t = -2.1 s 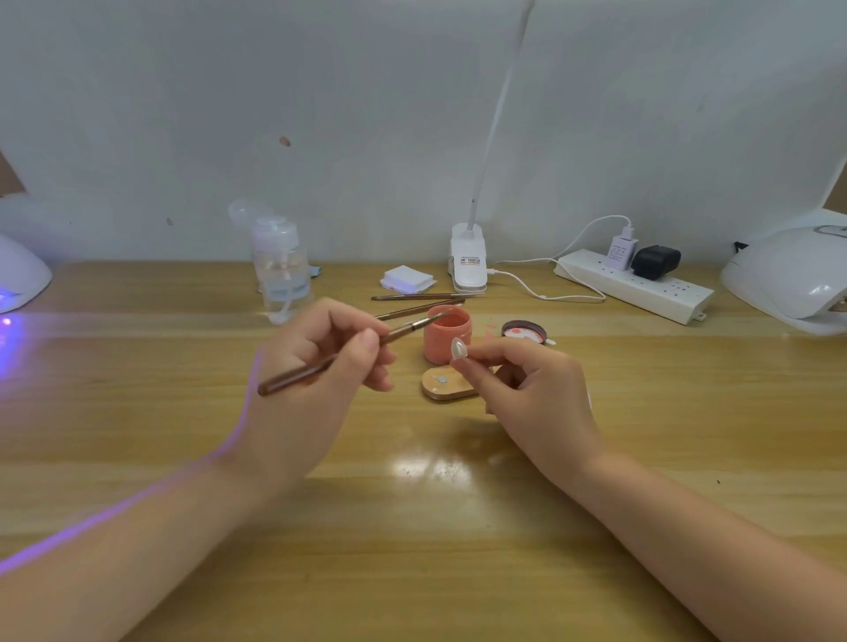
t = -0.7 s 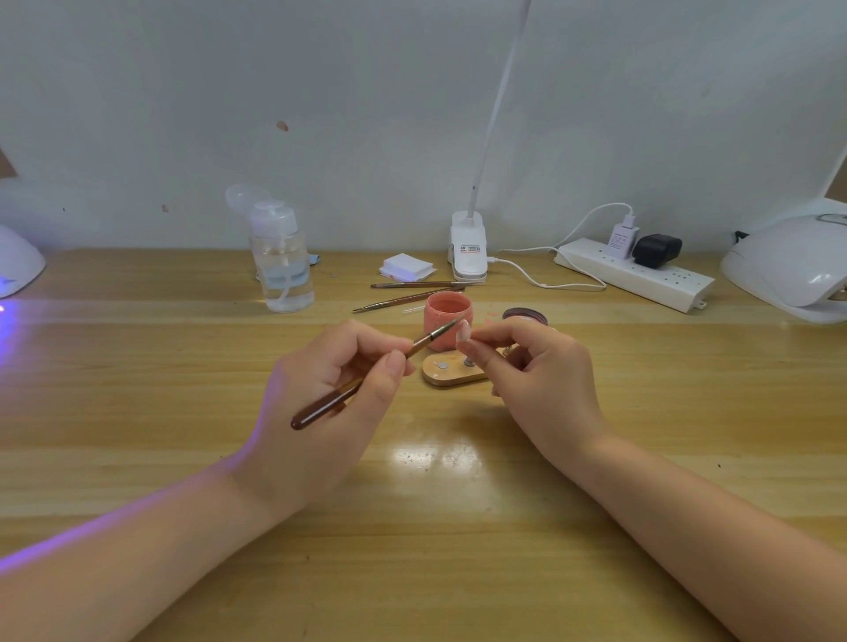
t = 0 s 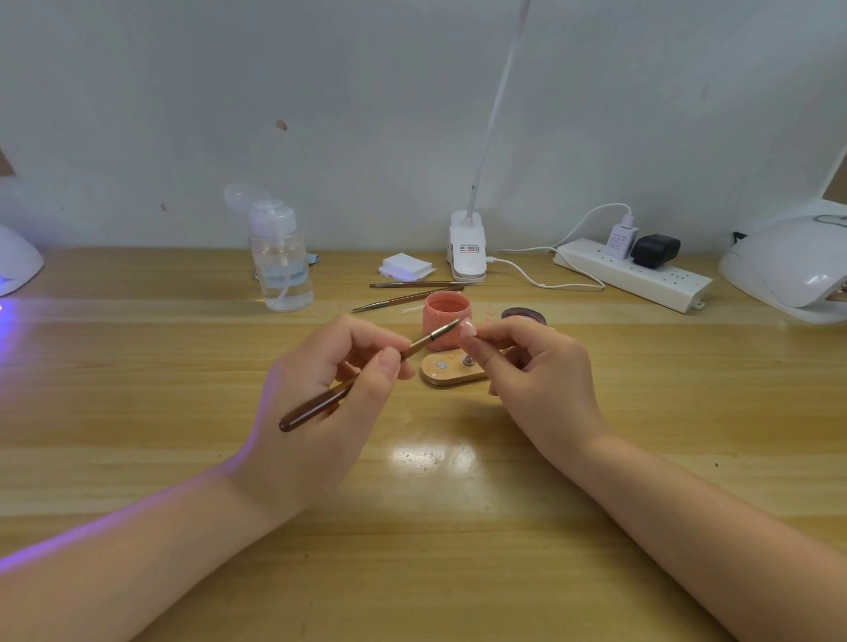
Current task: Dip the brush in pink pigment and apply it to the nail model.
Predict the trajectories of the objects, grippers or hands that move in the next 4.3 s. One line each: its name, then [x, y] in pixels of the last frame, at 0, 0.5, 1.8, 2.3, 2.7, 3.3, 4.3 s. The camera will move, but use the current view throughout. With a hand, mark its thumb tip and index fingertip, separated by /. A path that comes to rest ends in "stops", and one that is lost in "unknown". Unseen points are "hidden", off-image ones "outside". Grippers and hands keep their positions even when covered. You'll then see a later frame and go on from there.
brown-handled nail brush: [372, 373] [373, 381] [393, 252] [359, 257] [380, 344] [384, 360] [389, 360]
left hand: [392, 350]/[413, 346] [392, 357]/[410, 360] [394, 251]/[403, 259] [361, 248]/[378, 255] [399, 327]/[425, 323] [413, 339]/[435, 329] [415, 342]/[435, 330]

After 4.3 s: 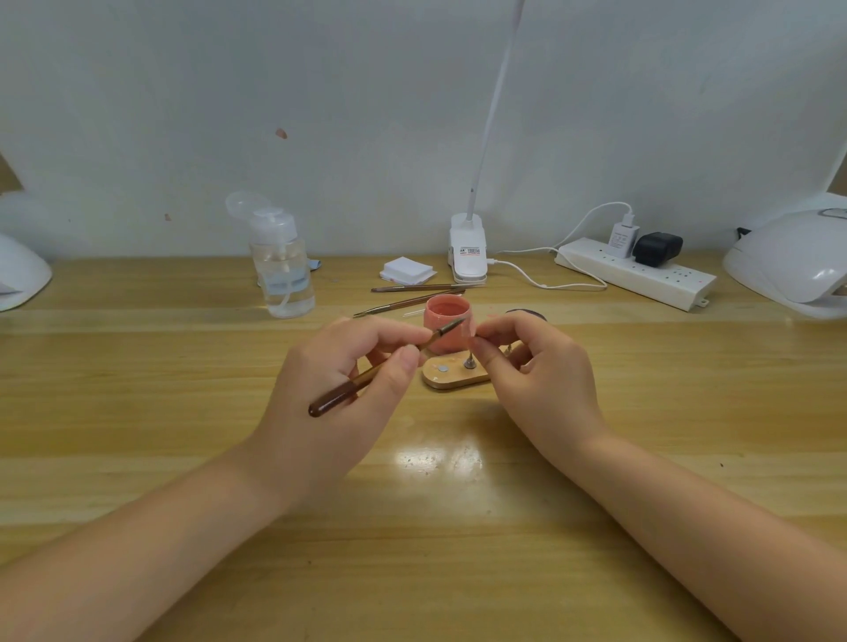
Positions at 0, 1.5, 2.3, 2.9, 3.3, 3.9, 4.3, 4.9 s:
brown-handled nail brush: [388, 365] [377, 377] [381, 386] [383, 374] [386, 370] [380, 372] [384, 369] [382, 358]
left hand: [412, 347]/[433, 334] [397, 350]/[421, 356] [408, 365]/[433, 366] [406, 357]/[430, 349] [407, 354]/[431, 345] [400, 351]/[427, 351] [405, 348]/[427, 344] [403, 342]/[421, 332]

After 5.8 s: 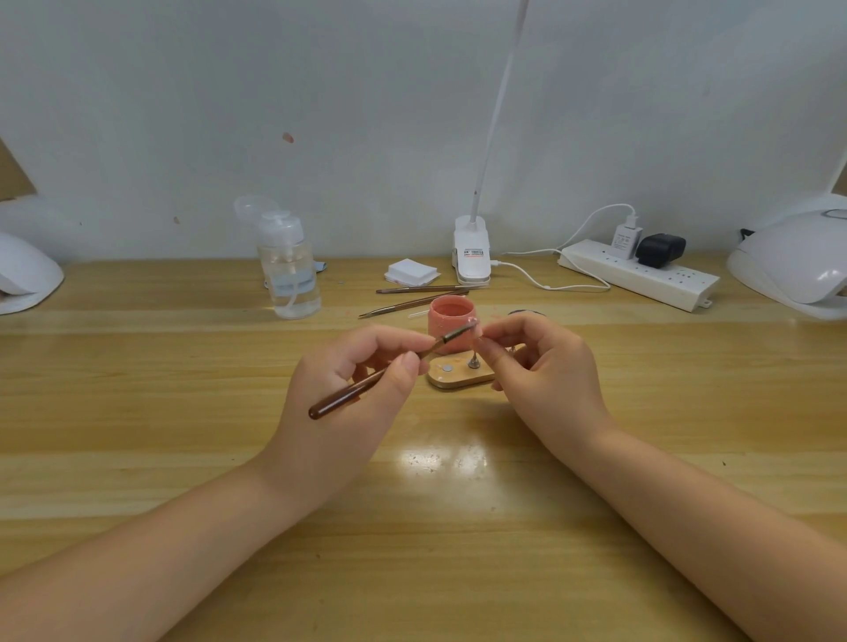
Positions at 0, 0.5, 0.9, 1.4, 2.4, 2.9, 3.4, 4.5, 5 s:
brown-handled nail brush: [392, 369] [389, 379] [391, 385] [380, 372] [398, 375] [391, 385] [375, 376] [372, 373] [382, 349]
left hand: [418, 355]/[437, 344] [414, 361]/[437, 356] [416, 364]/[443, 361] [401, 349]/[423, 348] [420, 358]/[444, 352] [418, 361]/[441, 362] [402, 352]/[426, 353] [395, 352]/[417, 357] [397, 328]/[422, 319]

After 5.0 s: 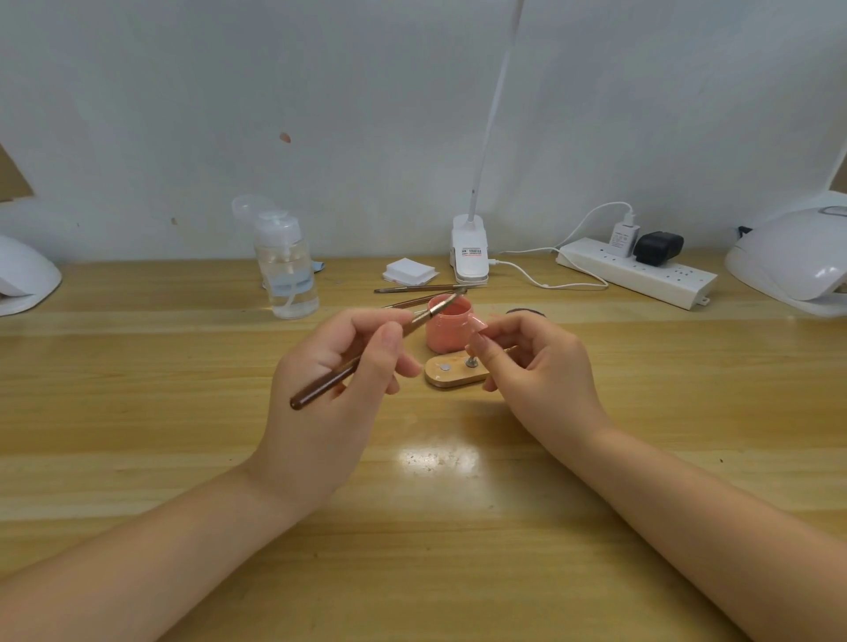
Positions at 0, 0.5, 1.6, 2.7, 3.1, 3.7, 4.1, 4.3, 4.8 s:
brown-handled nail brush: [379, 348] [399, 368] [383, 379] [393, 379] [391, 381] [382, 366] [386, 361] [390, 382] [387, 362]
left hand: [394, 327]/[418, 318] [429, 358]/[446, 332] [399, 356]/[432, 353] [413, 362]/[441, 353] [412, 363]/[441, 354] [398, 348]/[427, 339] [405, 343]/[434, 332] [406, 359]/[438, 353] [406, 345]/[433, 333]

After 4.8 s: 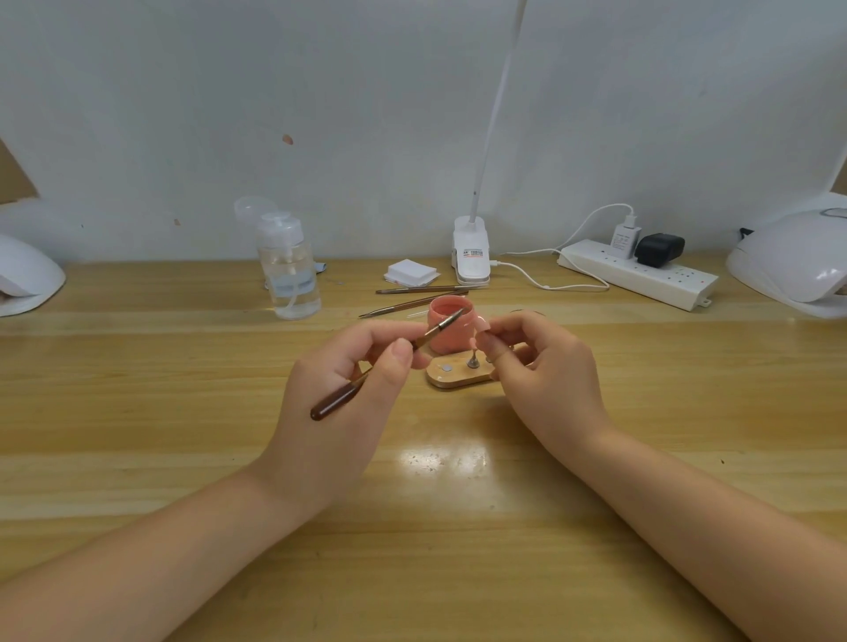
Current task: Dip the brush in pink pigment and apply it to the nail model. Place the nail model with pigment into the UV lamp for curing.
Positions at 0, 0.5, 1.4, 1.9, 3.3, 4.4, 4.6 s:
brown-handled nail brush: [389, 363] [386, 330] [412, 337] [413, 343] [700, 310] [746, 314] [743, 313]
nail tip on small metal stand: [480, 326] [472, 335] [458, 365] [457, 368] [768, 287] [775, 272] [775, 272]
oval wooden nail tip holder: [474, 368] [474, 368] [475, 371] [494, 374] [801, 322] [811, 309] [811, 309]
left hand: [409, 345]/[435, 334] [400, 315]/[412, 316] [429, 325]/[443, 327] [434, 330]/[446, 332] [725, 287]/[738, 296] [770, 290]/[777, 311] [768, 291]/[774, 312]
right hand: [479, 334]/[476, 333] [467, 343]/[468, 350] [462, 370]/[480, 383] [524, 369]/[535, 331] [800, 337]/outside outside outside

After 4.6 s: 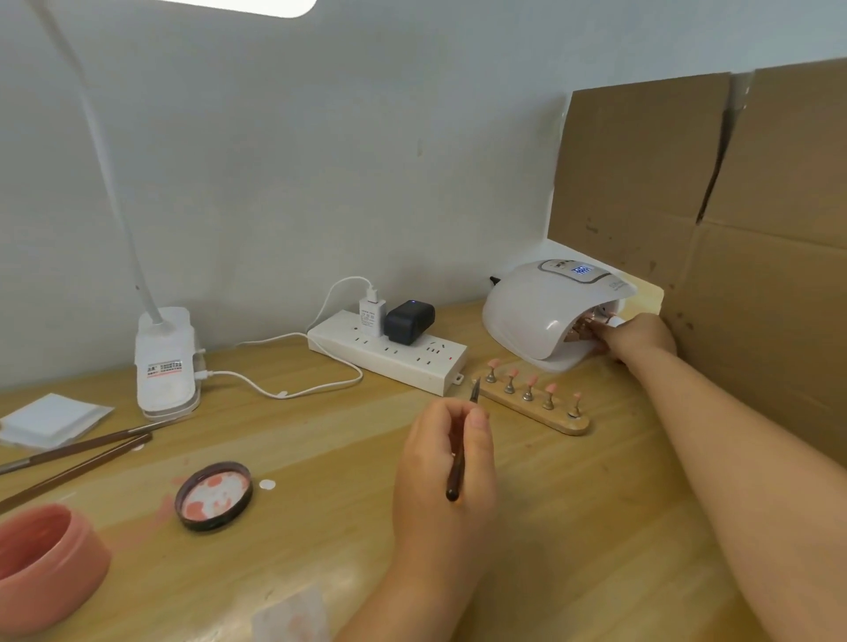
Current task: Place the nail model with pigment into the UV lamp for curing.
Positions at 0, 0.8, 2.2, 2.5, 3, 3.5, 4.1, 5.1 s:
oval wooden nail tip holder: [598, 326] [632, 358] [649, 344] [649, 344] [649, 344] [649, 344] [649, 344] hidden
oval wooden nail tip holder: [577, 331] [577, 331] [625, 348] [638, 361] [637, 355] [637, 355] [637, 355] hidden
right hand: [587, 317]/[608, 348] [598, 366]/[648, 387] [626, 368]/[669, 388] [624, 381]/[657, 406] [630, 374]/[616, 358] [566, 348]/[577, 352] [623, 370]/[657, 401] [561, 431]/[566, 409]

